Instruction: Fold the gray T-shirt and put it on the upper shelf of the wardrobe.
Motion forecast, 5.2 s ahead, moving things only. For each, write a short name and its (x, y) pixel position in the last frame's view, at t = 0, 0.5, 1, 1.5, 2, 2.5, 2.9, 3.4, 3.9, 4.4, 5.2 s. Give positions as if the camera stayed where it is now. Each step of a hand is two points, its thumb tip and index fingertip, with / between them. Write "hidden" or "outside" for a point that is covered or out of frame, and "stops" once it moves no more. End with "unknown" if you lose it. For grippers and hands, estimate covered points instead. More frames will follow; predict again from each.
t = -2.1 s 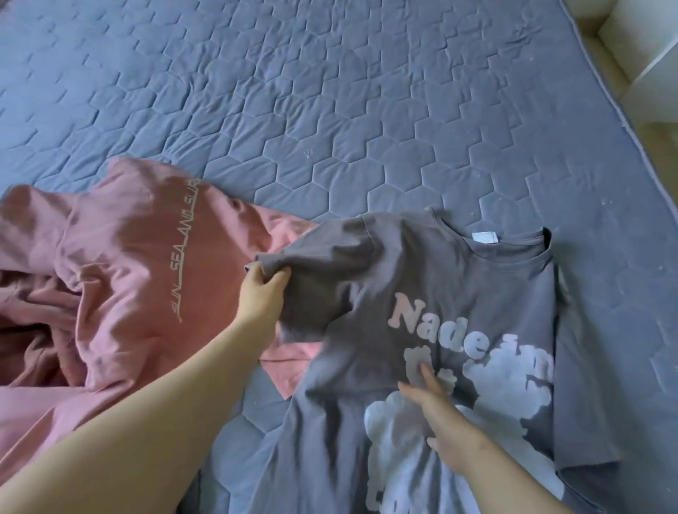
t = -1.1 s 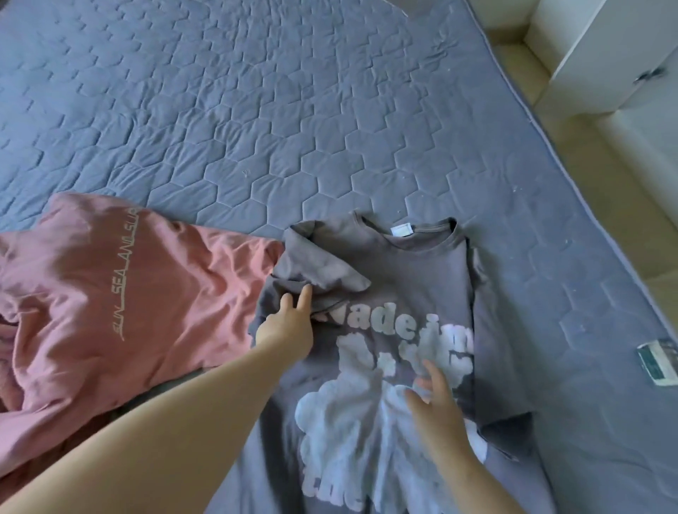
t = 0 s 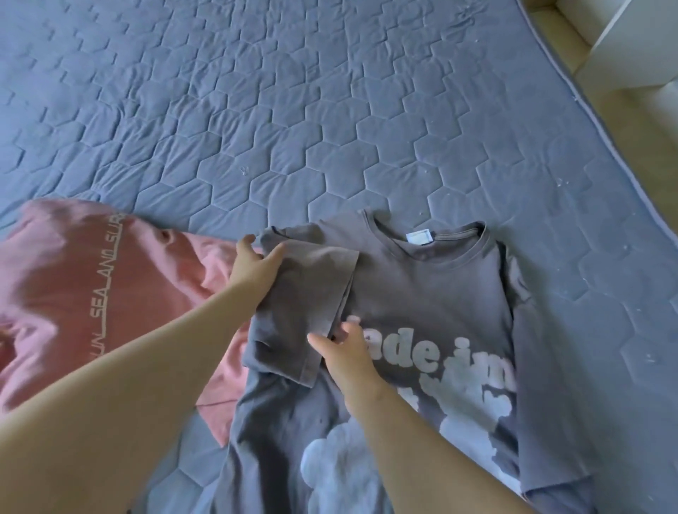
gray T-shirt: (397, 376) (374, 400) (382, 411) (442, 420) (470, 418) (397, 396) (408, 386) (432, 416) (346, 397) (321, 430) (327, 499)
left hand: (282, 239)/(252, 231) (297, 327)/(279, 280) (472, 450)/(459, 385) (515, 417)/(490, 375) (530, 351)/(502, 327) (506, 367)/(509, 333) (585, 367)/(594, 335) (582, 331)/(554, 325) (361, 287)/(368, 272) (292, 358)/(268, 299) outside
right hand: (307, 334)/(321, 325) (388, 360)/(382, 349) (563, 433)/(605, 455) outside outside (567, 407)/(579, 398) (598, 456)/(612, 449) (605, 469)/(602, 482) (387, 439)/(358, 417) outside outside

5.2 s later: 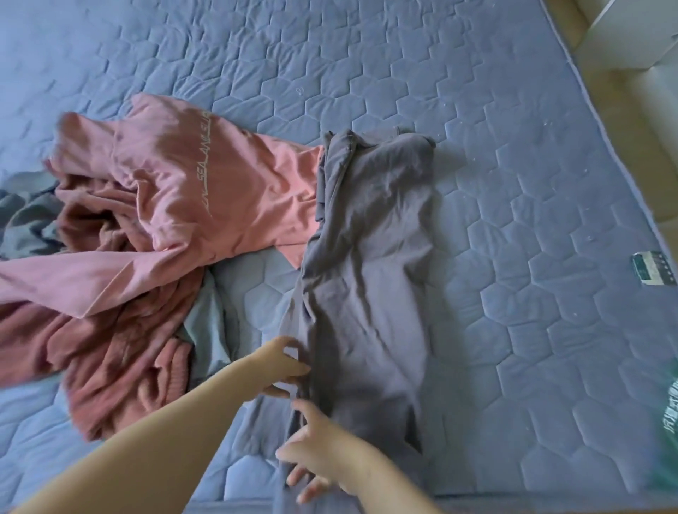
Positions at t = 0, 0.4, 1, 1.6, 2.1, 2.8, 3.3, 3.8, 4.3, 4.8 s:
gray T-shirt: (366, 307) (364, 310) (357, 303) (352, 315) (359, 321) (362, 331) (357, 329) (355, 326) (356, 324) (348, 340)
left hand: (305, 367)/(305, 346) (317, 376)/(307, 381) (274, 412)/(269, 407) (278, 387)/(275, 390) (265, 418)/(260, 429) (305, 343)/(288, 336) (298, 314)/(284, 308) (294, 260)/(292, 258) (294, 389)/(285, 388) (255, 434)/(251, 430)
right hand: (277, 447)/(290, 399) (349, 425)/(347, 421) (347, 458)/(352, 427) (418, 497)/(420, 466) (418, 506)/(403, 487) (413, 459)/(421, 439) (405, 421)/(416, 400) (414, 398)/(419, 379) (382, 443)/(388, 437) (386, 483)/(388, 487)

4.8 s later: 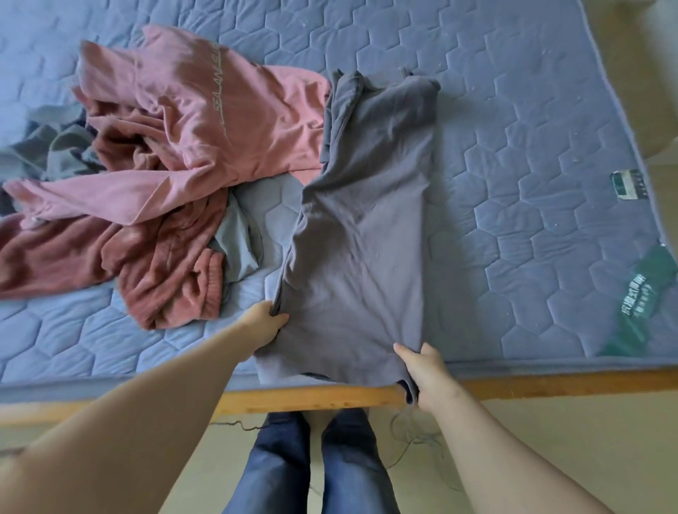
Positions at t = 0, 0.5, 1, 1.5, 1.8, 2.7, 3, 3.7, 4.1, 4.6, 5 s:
gray T-shirt: (360, 238) (369, 306) (385, 263) (385, 173) (378, 179) (377, 187) (377, 188) (375, 175) (373, 177) (374, 188) (374, 196)
left hand: (286, 312)/(281, 314) (299, 367)/(284, 381) (302, 296)/(303, 316) (329, 151)/(333, 153) (329, 152)/(339, 158) (340, 115)/(337, 104) (309, 154)/(322, 135) (324, 103)/(341, 120) (333, 193)/(329, 200) (317, 231)/(311, 243) (341, 221)/(325, 222)
right hand: (393, 345)/(395, 347) (416, 424)/(421, 435) (447, 345)/(440, 361) (461, 164)/(453, 170) (456, 170)/(440, 172) (431, 122)/(435, 114) (454, 187)/(443, 168) (453, 100)/(461, 104) (409, 213)/(412, 217) (423, 248)/(424, 260) (413, 235)/(421, 240)

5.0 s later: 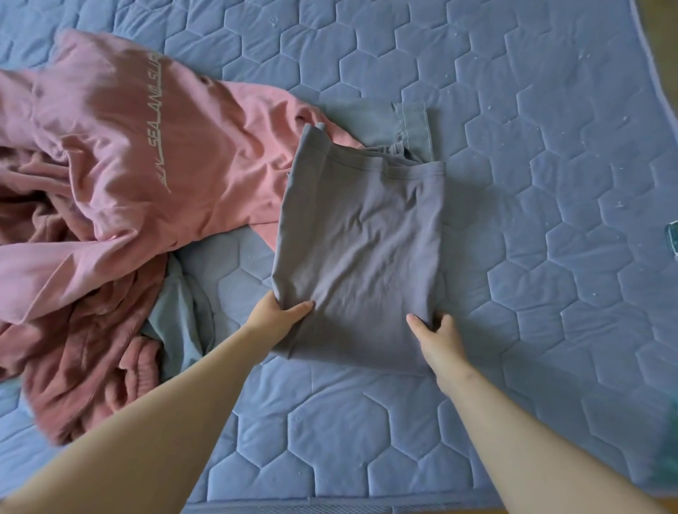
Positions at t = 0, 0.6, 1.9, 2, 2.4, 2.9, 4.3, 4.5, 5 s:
gray T-shirt: (358, 260) (354, 334) (357, 306) (358, 300) (355, 323) (369, 335) (370, 293) (366, 288) (355, 303)
left hand: (313, 298)/(295, 292) (310, 295)/(284, 285) (285, 423)/(322, 376) (283, 387)/(314, 364) (269, 396)/(310, 381) (276, 324)/(289, 316) (318, 260)/(289, 247) (285, 245)/(289, 256) (344, 313)/(340, 280)
right hand: (407, 313)/(418, 315) (409, 327)/(424, 321) (399, 468)/(375, 396) (404, 434)/(380, 394) (418, 418)/(379, 400) (450, 356)/(444, 331) (438, 271)/(449, 260) (441, 268)/(448, 258) (373, 307)/(380, 286)

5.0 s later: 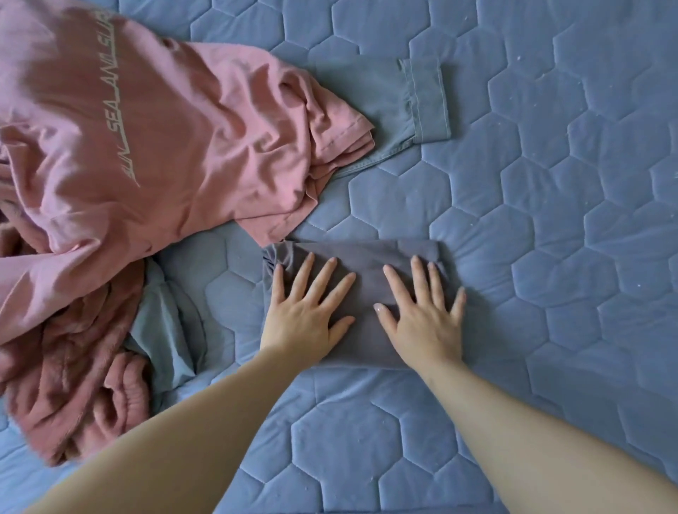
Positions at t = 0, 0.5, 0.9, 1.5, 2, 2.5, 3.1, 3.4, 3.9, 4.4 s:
gray T-shirt: (360, 304) (355, 304) (357, 367) outside hidden hidden hidden hidden hidden hidden
left hand: (348, 318)/(343, 279) (315, 300)/(289, 260) (307, 346)/(297, 352) outside unknown
right hand: (380, 310)/(387, 282) (399, 299)/(418, 266) (406, 364)/(408, 366) outside unknown

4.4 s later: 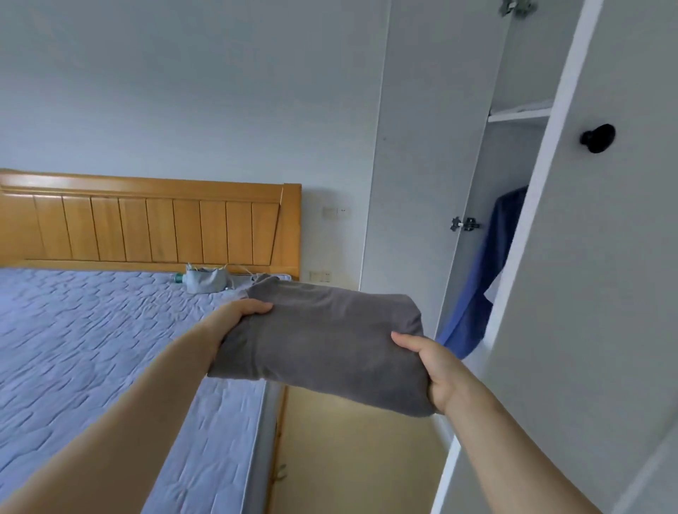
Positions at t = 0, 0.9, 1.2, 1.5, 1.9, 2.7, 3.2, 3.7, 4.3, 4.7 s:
gray T-shirt: (328, 343) (369, 199) (404, 163) (446, 128) (548, 70) (609, 63) (548, 84) (542, 96) (544, 99) (525, 102)
left hand: (277, 311)/(278, 323) (342, 181)/(339, 189) (376, 147)/(380, 154) (413, 114)/(416, 117) (486, 60)/(520, 57) (590, 54)/(600, 53) unknown
right hand: (387, 339)/(380, 344) (403, 188)/(395, 193) (434, 152)/(427, 158) (480, 124)/(475, 127) (598, 62)/(605, 46) (621, 57)/(637, 38) (558, 68)/(562, 76) (559, 79)/(559, 90) (563, 83)/(564, 94) (557, 89)/(559, 98)

